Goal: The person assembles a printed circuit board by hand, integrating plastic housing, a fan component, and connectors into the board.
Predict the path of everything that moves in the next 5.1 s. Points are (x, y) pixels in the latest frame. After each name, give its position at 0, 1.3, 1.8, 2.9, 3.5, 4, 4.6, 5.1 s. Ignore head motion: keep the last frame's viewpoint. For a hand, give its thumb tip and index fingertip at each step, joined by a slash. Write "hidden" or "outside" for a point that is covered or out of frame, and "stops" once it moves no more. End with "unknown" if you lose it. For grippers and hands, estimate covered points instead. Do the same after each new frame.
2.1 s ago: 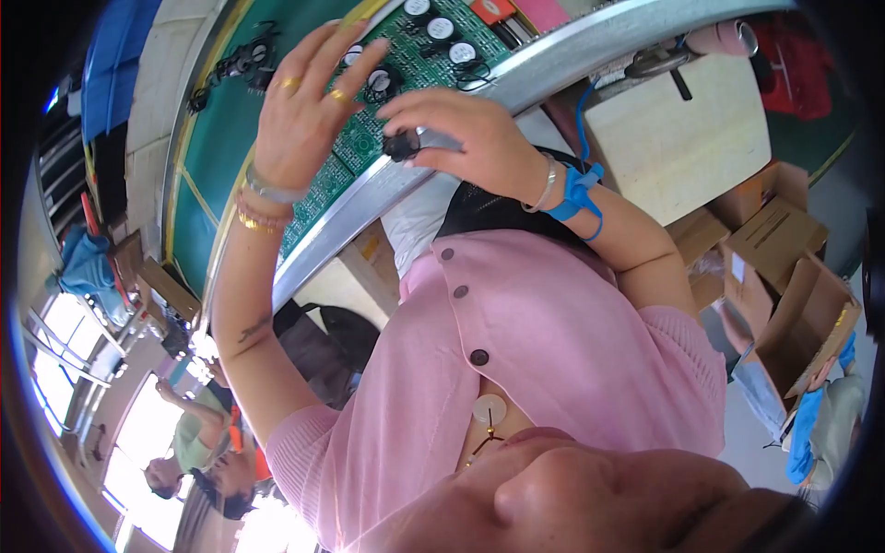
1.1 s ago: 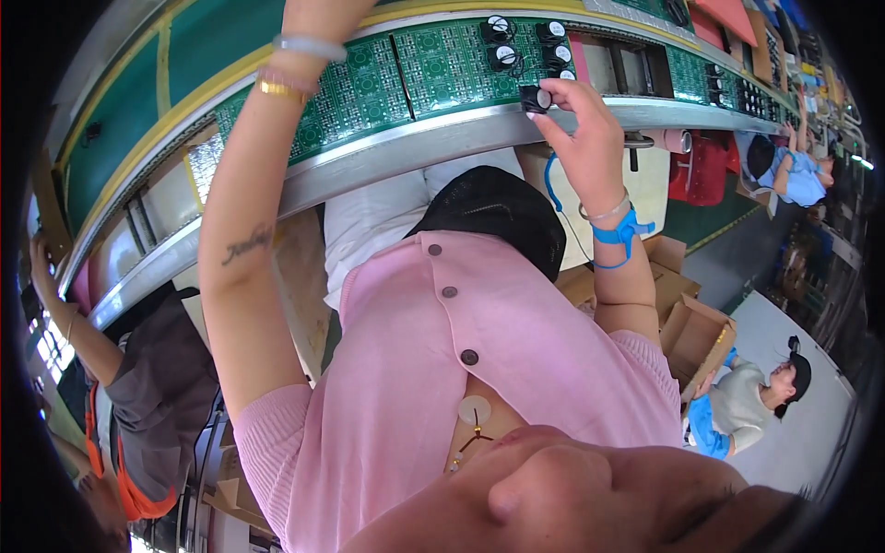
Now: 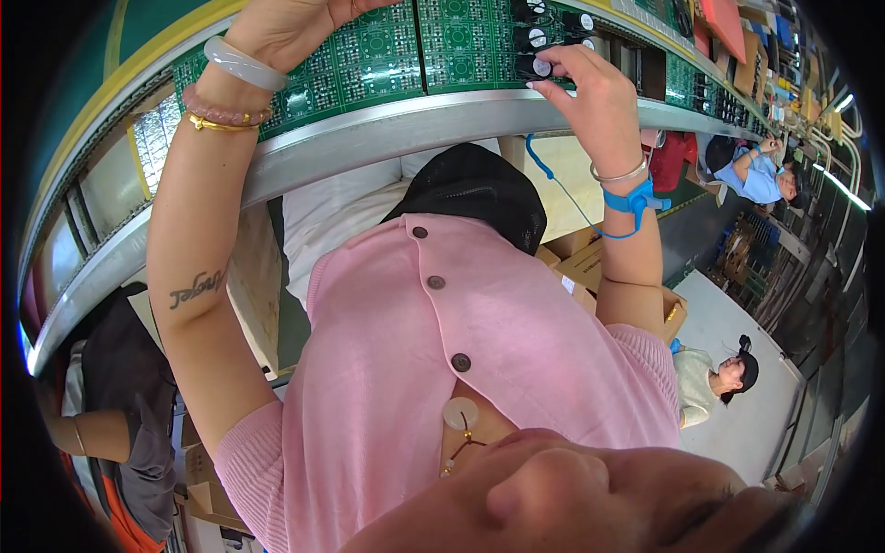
black round fan component with white label: (535, 66) hidden hidden hidden hidden hidden hidden (555, 64)
black round fan component with white label: hidden (491, 25) (498, 6) (487, 0) stops
black round fan component with white label: hidden hidden hidden (520, 43) (490, 34) (483, 30) (491, 30) (498, 30)
black round fan component with white label: hidden hidden hidden hidden hidden hidden (425, 47) (504, 95)
left hand: outside outside outside outside outside outside (410, 17)/(427, 51) outside
right hand: (539, 85)/(545, 61) (494, 43)/(495, 11) (493, 18)/outside (515, 65)/(526, 26) (487, 55)/(490, 32) (480, 63)/(477, 30) (437, 86)/(424, 23) (499, 117)/(505, 82)

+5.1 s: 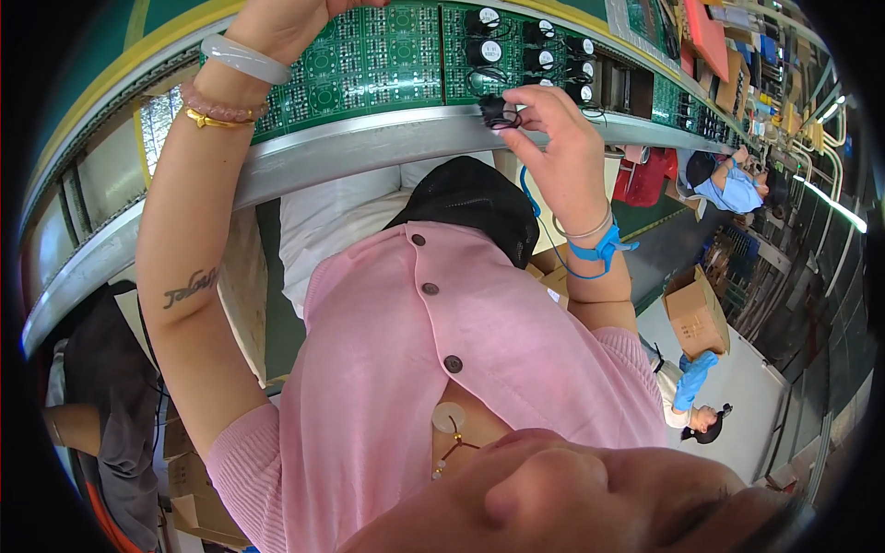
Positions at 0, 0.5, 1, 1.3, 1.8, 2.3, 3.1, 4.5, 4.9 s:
black round fan component with white label: (498, 112) (546, 131) (496, 96) (498, 84) (492, 83) (625, 106) stops
green printed circuit board panel: (520, 58) (520, 58) (520, 58) (520, 58) (520, 58) (520, 58) (583, 74) (652, 94) (652, 94)
green printed circuit board panel: (354, 66) (354, 66) (354, 66) (354, 66) (354, 66) (354, 66) (293, 57) (457, 59) (457, 59)
left hand: outside (448, 88)/(479, 88) (455, 73)/(479, 68) (450, 24)/(487, 30) outside outside (182, 89)/(169, 82) outside unknown
right hand: (502, 132)/(510, 100) (547, 145)/(562, 114) (489, 112)/(503, 94) (490, 99)/(503, 80) (485, 101)/(497, 84) (480, 113)/(496, 89) (460, 121)/(503, 82) (537, 68)/(534, 35) (542, 58)/(545, 30)

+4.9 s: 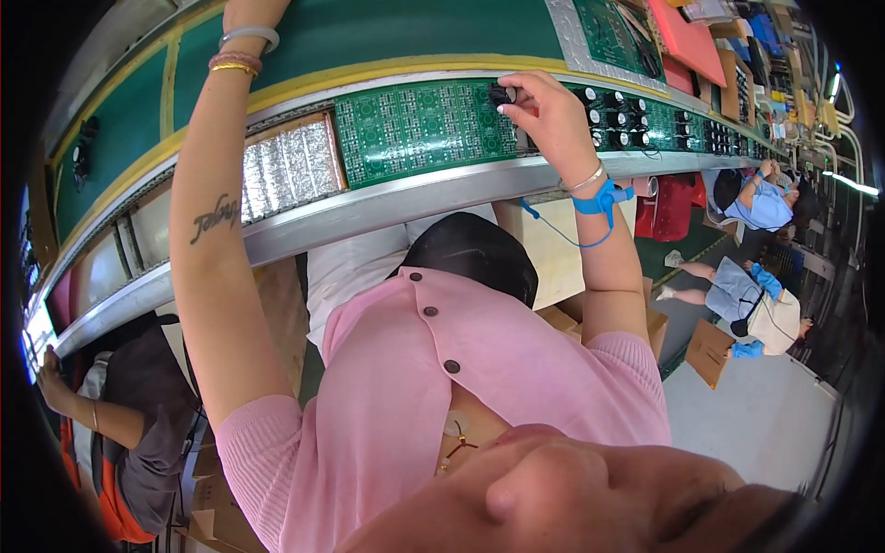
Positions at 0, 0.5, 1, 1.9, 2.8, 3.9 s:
left hand: outside outside (398, 51)/(403, 32) (414, 59)/(421, 45) (403, 51)/(415, 42) (102, 139)/(83, 144)
right hand: (507, 111)/(504, 83) (499, 102)/(497, 81) (502, 97)/(498, 75) (497, 134)/(506, 100) (497, 128)/(506, 113) (460, 203)/(457, 178)

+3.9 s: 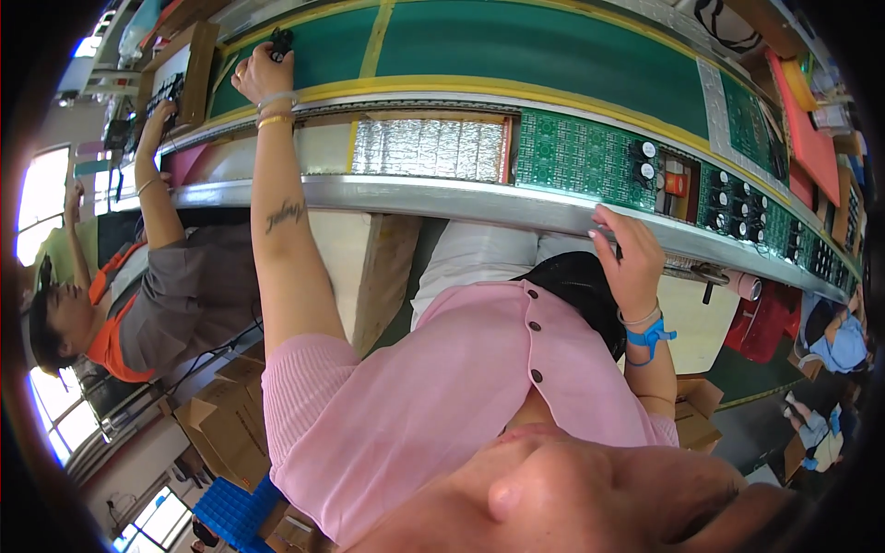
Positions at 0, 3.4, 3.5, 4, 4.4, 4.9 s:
black round fan component with white label: (279, 44) (687, 209) stops
black round fan component with white label: hidden (278, 51) (278, 51) (358, 52) (510, 158) (658, 190)
green printed circuit board panel: (585, 160) (598, 165) (598, 157) (637, 172) stops
left hand: (291, 53)/(268, 47) (323, 53)/(293, 40) (281, 71)/(254, 65) (349, 66)/(357, 46) (487, 165)/(517, 119) (302, 25)/(266, 20)
right hand: (596, 234)/(601, 210) (480, 238)/(485, 178) (484, 229)/(495, 170) (545, 195)/(562, 152) (500, 185)/(498, 134) (647, 207)/(654, 180)

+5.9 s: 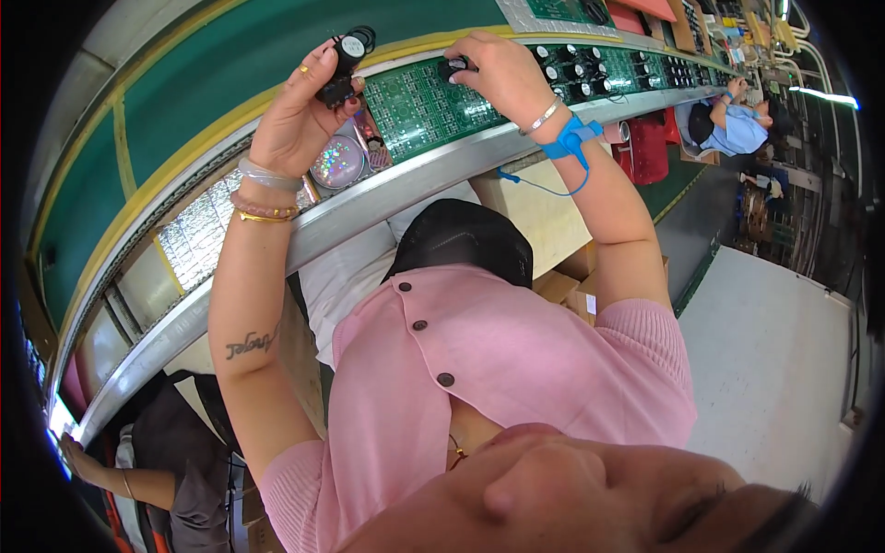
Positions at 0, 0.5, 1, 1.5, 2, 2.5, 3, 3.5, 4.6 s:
black round fan component with white label: (351, 48) (375, 70) (408, 142) (477, 92) (478, 90) (467, 92) stops
black round fan component with white label: (335, 88) (354, 103) (362, 148) (359, 65) (376, 75) (382, 74) (412, 113) (483, 119) (476, 114)
left hand: (321, 53)/(347, 46) (351, 69)/(368, 63) (401, 88)/(399, 131) (363, 70)/(376, 56) (365, 70)/(366, 57) (374, 74)/(385, 65) (398, 101)/(413, 86) (367, 72)/(383, 66) (367, 73)/(380, 70)
right hand: (458, 78)/(455, 59) (451, 98)/(444, 48) (427, 158)/(404, 123) (486, 106)/(481, 81) (475, 106)/(479, 89) (474, 108)/(473, 92) (428, 142)/(419, 87) (493, 132)/(492, 110) (476, 126)/(480, 109)

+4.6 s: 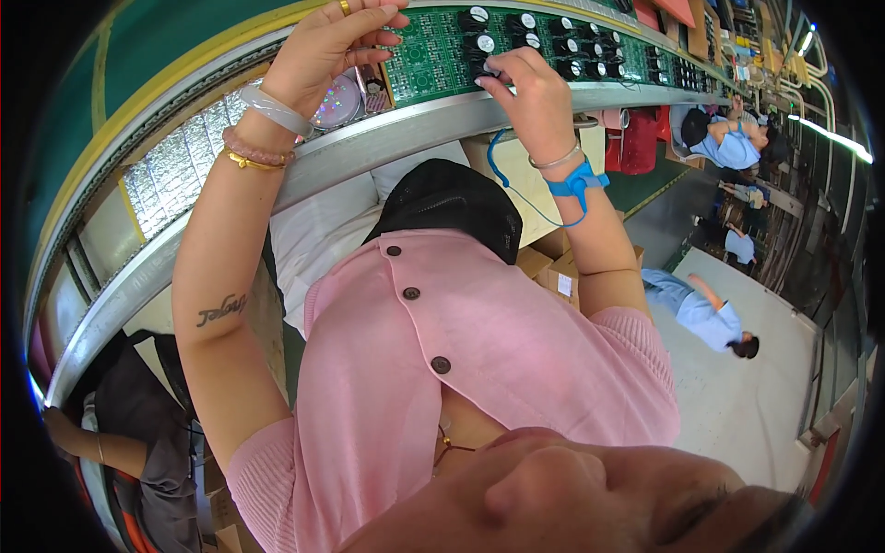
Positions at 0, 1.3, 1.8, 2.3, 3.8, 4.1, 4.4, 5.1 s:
black round fan component with white label: hidden (360, 110) (411, 70) (425, 28) (412, 29) stops
black round fan component with white label: hidden hidden hidden hidden (401, 124) (447, 65) (407, 53) (389, 59)
left hand: (382, 11)/(395, 12) (343, 131)/(369, 91) (339, 61)/(348, 22) (251, 0)/outside (370, 151)/(363, 83) (332, 45)/(324, 20) (282, 8)/(278, 6) (283, 12)/(280, 8)
right hand: (484, 85)/(492, 68) (360, 152)/(336, 89) (417, 87)/(406, 57) (426, 37)/(429, 16) (382, 149)/(368, 93) (447, 86)/(446, 53) (436, 68)/(439, 46) (429, 69)/(432, 49)

